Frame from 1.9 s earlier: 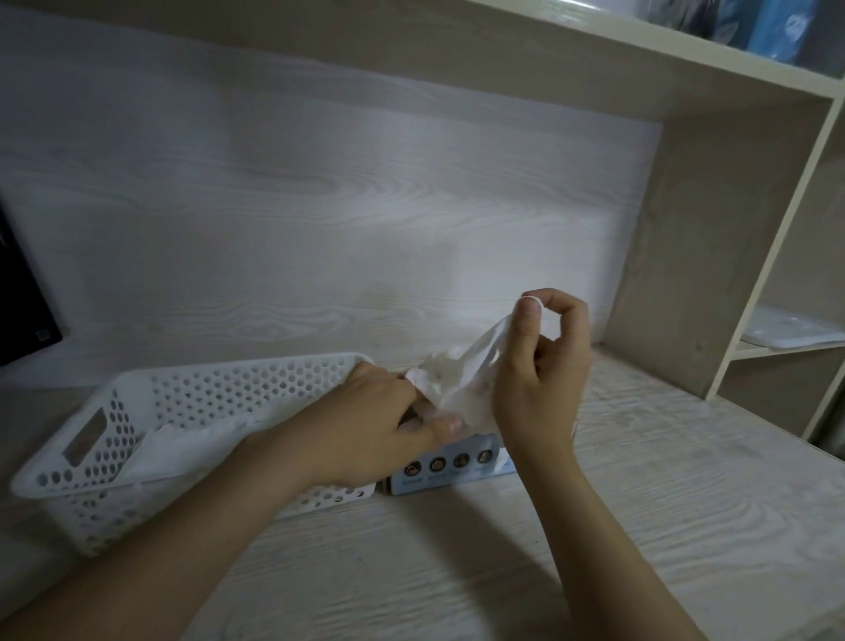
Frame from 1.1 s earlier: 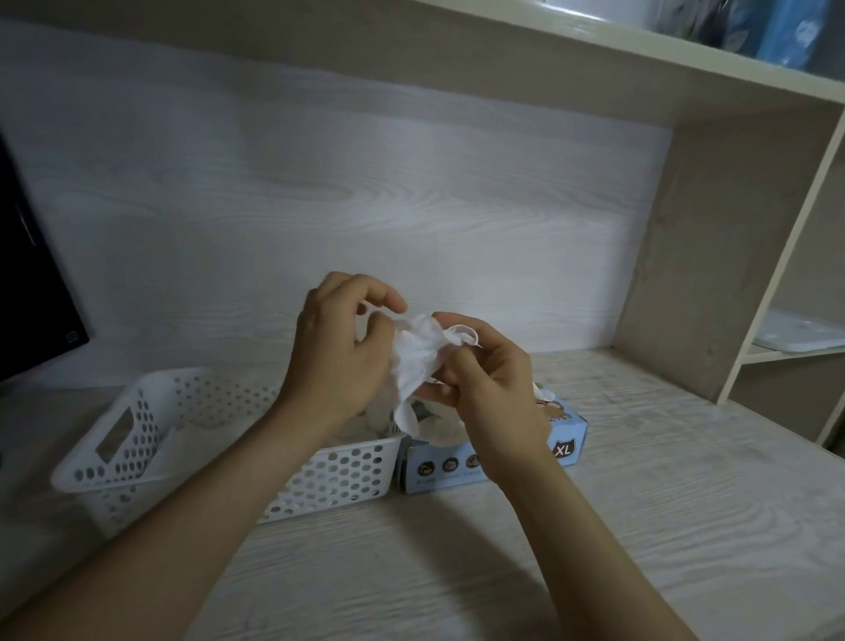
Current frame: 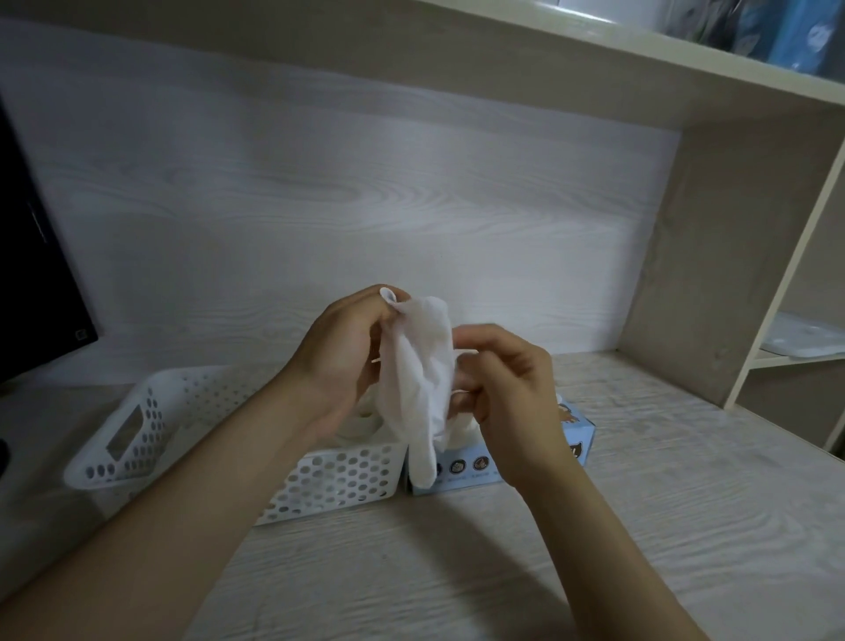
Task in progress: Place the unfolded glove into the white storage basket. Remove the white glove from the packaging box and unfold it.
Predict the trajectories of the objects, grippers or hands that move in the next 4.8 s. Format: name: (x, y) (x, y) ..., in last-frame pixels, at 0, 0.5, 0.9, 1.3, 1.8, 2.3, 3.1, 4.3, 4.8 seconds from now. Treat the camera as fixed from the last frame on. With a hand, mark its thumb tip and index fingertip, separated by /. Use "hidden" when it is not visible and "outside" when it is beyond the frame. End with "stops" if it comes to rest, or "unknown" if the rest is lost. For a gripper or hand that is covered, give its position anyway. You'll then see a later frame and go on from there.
white disposable glove: (419, 377) (433, 391) (428, 415) (425, 397) (384, 395) (371, 378) (229, 408) (278, 413) (278, 413)
left hand: (397, 307)/(406, 325) (384, 329)/(412, 319) (440, 314)/(435, 338) (401, 276)/(404, 301) (335, 283)/(357, 295) (335, 277)/(331, 305) (227, 403)/(235, 413) (342, 379)/(333, 388) (450, 421)/(450, 382)
right hand: (466, 357)/(439, 345) (461, 348)/(447, 357) (439, 346)/(438, 349) (457, 359)/(467, 369) (445, 372)/(443, 374) (452, 350)/(440, 342) (297, 389)/(296, 376) (365, 371)/(369, 372) (484, 350)/(481, 345)

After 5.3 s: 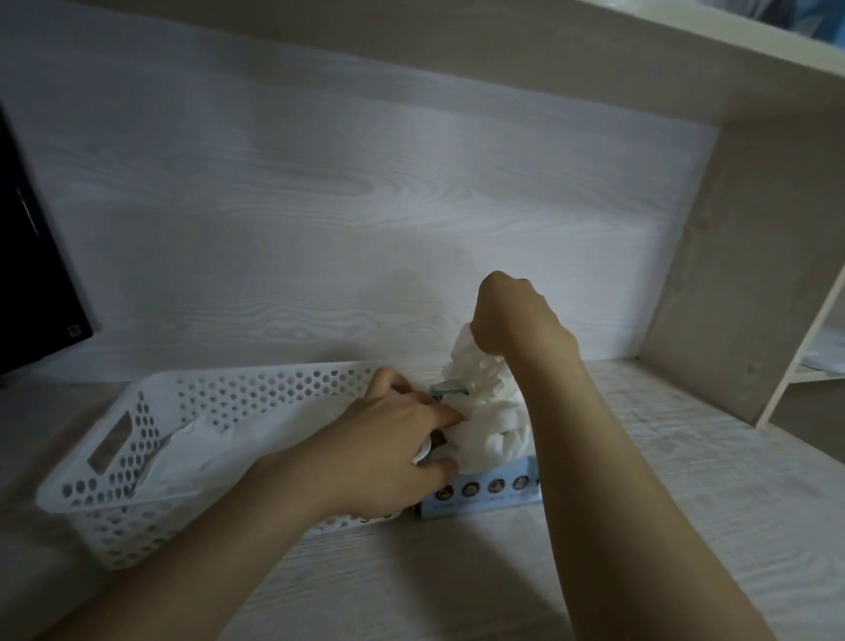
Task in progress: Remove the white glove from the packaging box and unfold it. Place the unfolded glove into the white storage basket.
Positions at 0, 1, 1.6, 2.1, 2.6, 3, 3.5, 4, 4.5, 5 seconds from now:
white disposable glove: (483, 363) (350, 319) (319, 370) (314, 360) (292, 413) (258, 418) (292, 393) (228, 439) (237, 445) (210, 454)
left hand: (461, 460)/(471, 429) (366, 312)/(370, 320) (345, 308)/(359, 311) (321, 306)/(345, 299) (250, 373)/(288, 390) (247, 394)/(249, 411) (286, 355)/(321, 348) (196, 448)/(216, 432) (279, 460)/(276, 425) (262, 486)/(267, 422)
right hand: (502, 322)/(495, 320) (417, 248)/(408, 242) (380, 303)/(390, 325) (372, 320)/(386, 339) (373, 376)/(383, 379) (337, 360)/(339, 370) (372, 357)/(380, 369) (340, 393)/(338, 364) (354, 412)/(321, 402) (314, 442)/(281, 421)

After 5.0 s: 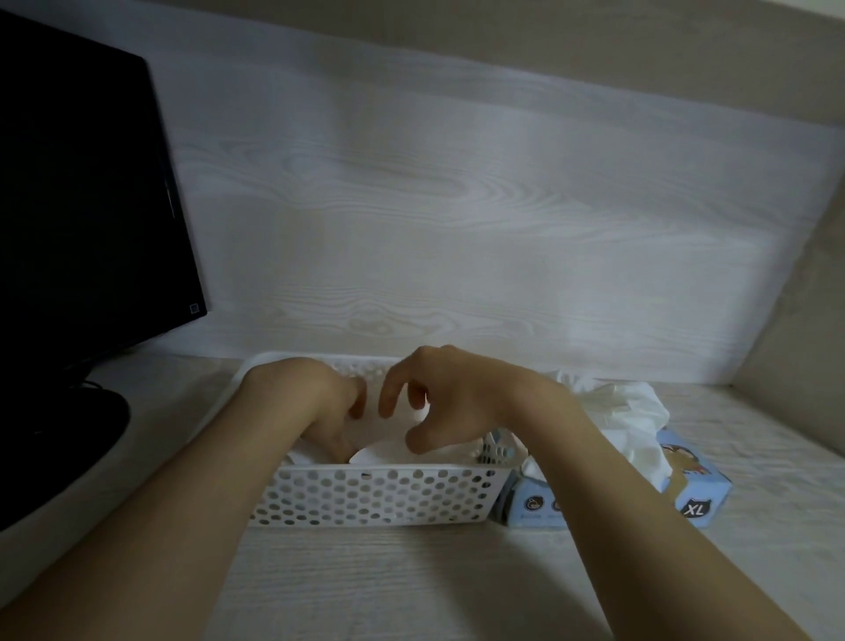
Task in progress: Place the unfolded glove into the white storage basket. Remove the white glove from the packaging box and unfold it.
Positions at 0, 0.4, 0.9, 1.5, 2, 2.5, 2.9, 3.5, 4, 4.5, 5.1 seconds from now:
white disposable glove: (383, 436) (385, 435) (450, 455) (450, 455) (450, 455) (450, 455) (450, 455) (450, 455) (450, 455) (450, 455) hidden
white disposable glove: hidden hidden hidden (583, 405) (589, 406) (659, 383) (600, 401) (544, 370) (542, 402) (523, 397) (453, 395)
left hand: (358, 471)/(358, 410) (341, 461)/(353, 408) (366, 450)/(379, 434) (591, 461)/(588, 410) (569, 477)/(603, 437) (574, 482)/(605, 437) (635, 480)/(578, 390) (537, 314)/(532, 353) (502, 283)/(503, 311) (476, 290)/(483, 311) (386, 329)/(419, 323)
right hand: (409, 435)/(378, 411) (415, 422)/(441, 438) (460, 359)/(461, 372) (621, 387)/(614, 361) (619, 371)/(605, 380) (751, 323)/(735, 327) (665, 344)/(664, 346) (567, 366)/(564, 374) (579, 421)/(544, 366) (584, 353)/(576, 372) (484, 348)/(500, 360)

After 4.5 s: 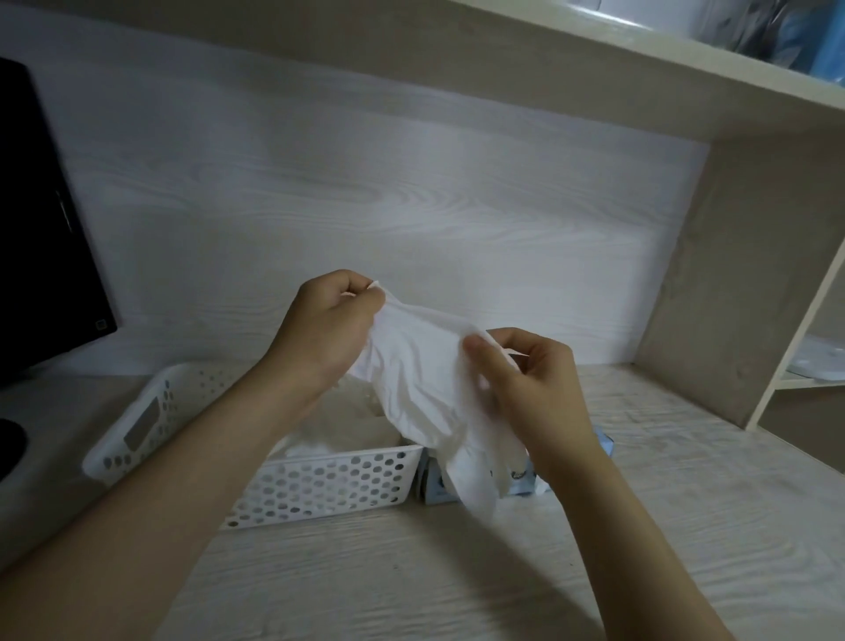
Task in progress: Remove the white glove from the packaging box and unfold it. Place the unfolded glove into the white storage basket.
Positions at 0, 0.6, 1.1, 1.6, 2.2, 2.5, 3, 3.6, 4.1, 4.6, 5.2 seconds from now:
white disposable glove: (429, 383) (329, 383) (259, 409) (261, 414) (293, 426) (296, 422) (269, 420) stops
white disposable glove: hidden hidden hidden hidden hidden hidden (475, 406) (493, 393) (498, 372) (470, 387) (440, 369)
left hand: (379, 288)/(385, 307) (298, 330)/(330, 322) (260, 421)/(259, 401) (217, 469)/(242, 403) (290, 460)/(305, 431) (296, 462)/(299, 424) (461, 403)/(469, 381) (479, 450)/(492, 427) (490, 462)/(500, 418) (472, 348)/(469, 321) (405, 303)/(411, 311)
right hand: (476, 338)/(470, 356) (398, 343)/(414, 352) (319, 365)/(359, 359) (341, 374)/(327, 375) (342, 449)/(340, 414) (358, 413)/(344, 403) (509, 355)/(494, 370) (512, 354)/(496, 354) (537, 320)/(524, 304) (489, 332)/(489, 325) (484, 352)/(465, 348)

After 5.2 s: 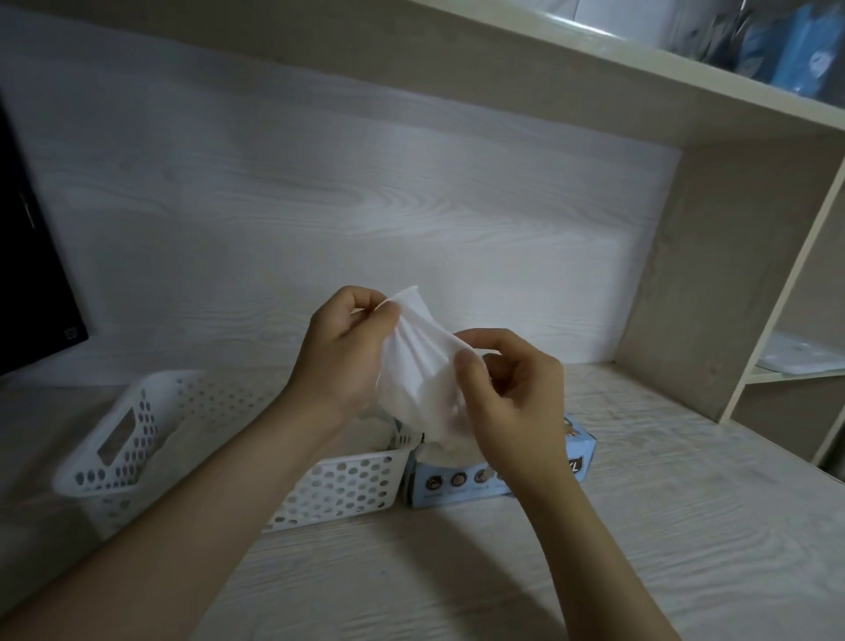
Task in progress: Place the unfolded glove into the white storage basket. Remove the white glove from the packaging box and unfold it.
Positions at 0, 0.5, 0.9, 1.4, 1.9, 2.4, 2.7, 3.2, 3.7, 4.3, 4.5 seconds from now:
white disposable glove: (425, 373) (424, 431) (390, 403) (353, 410) (303, 409) (265, 431) (254, 432) (275, 441) (288, 448) stops
white disposable glove: hidden hidden hidden hidden hidden hidden hidden hidden hidden (466, 409) (480, 399)
left hand: (389, 307)/(395, 315) (385, 304)/(398, 322) (326, 319)/(364, 325) (323, 348)/(326, 358) (261, 404)/(264, 378) (203, 451)/(223, 404) (189, 472)/(217, 399) (245, 476)/(268, 432) (392, 373)/(375, 393) (446, 474)/(441, 448) (444, 473)/(460, 407)
right hand: (468, 355)/(450, 351) (438, 382)/(430, 334) (458, 372)/(439, 351) (429, 355)/(400, 327) (374, 354)/(358, 333) (343, 375)/(302, 357) (305, 408)/(300, 387) (318, 457)/(322, 444) (431, 368)/(415, 358) (487, 403)/(485, 417) (492, 379)/(491, 408)

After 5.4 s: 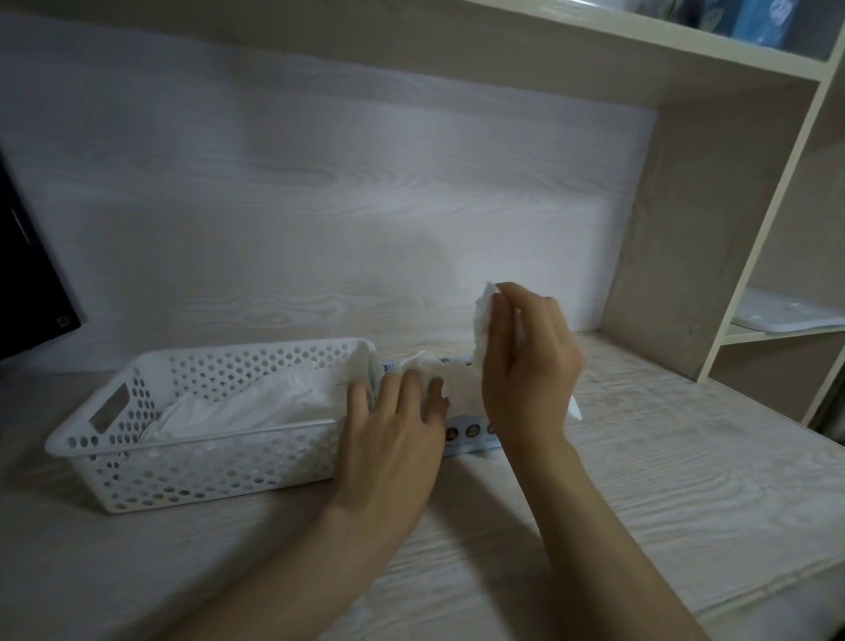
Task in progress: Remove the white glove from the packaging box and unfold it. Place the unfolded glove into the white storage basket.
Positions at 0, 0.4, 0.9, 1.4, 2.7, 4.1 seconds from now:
white disposable glove: (475, 357) (450, 362) (463, 356) (410, 376) (318, 377) (262, 400)
left hand: (408, 443)/(421, 401) (400, 442)/(437, 399) (448, 418)/(427, 365) (379, 337)/(380, 343) (261, 303)/(263, 308) (160, 399)/(187, 379)
right hand: (509, 297)/(498, 298) (467, 326)/(456, 339) (512, 302)/(493, 315) (407, 351)/(406, 322) (375, 345)/(401, 364) (293, 363)/(288, 345)

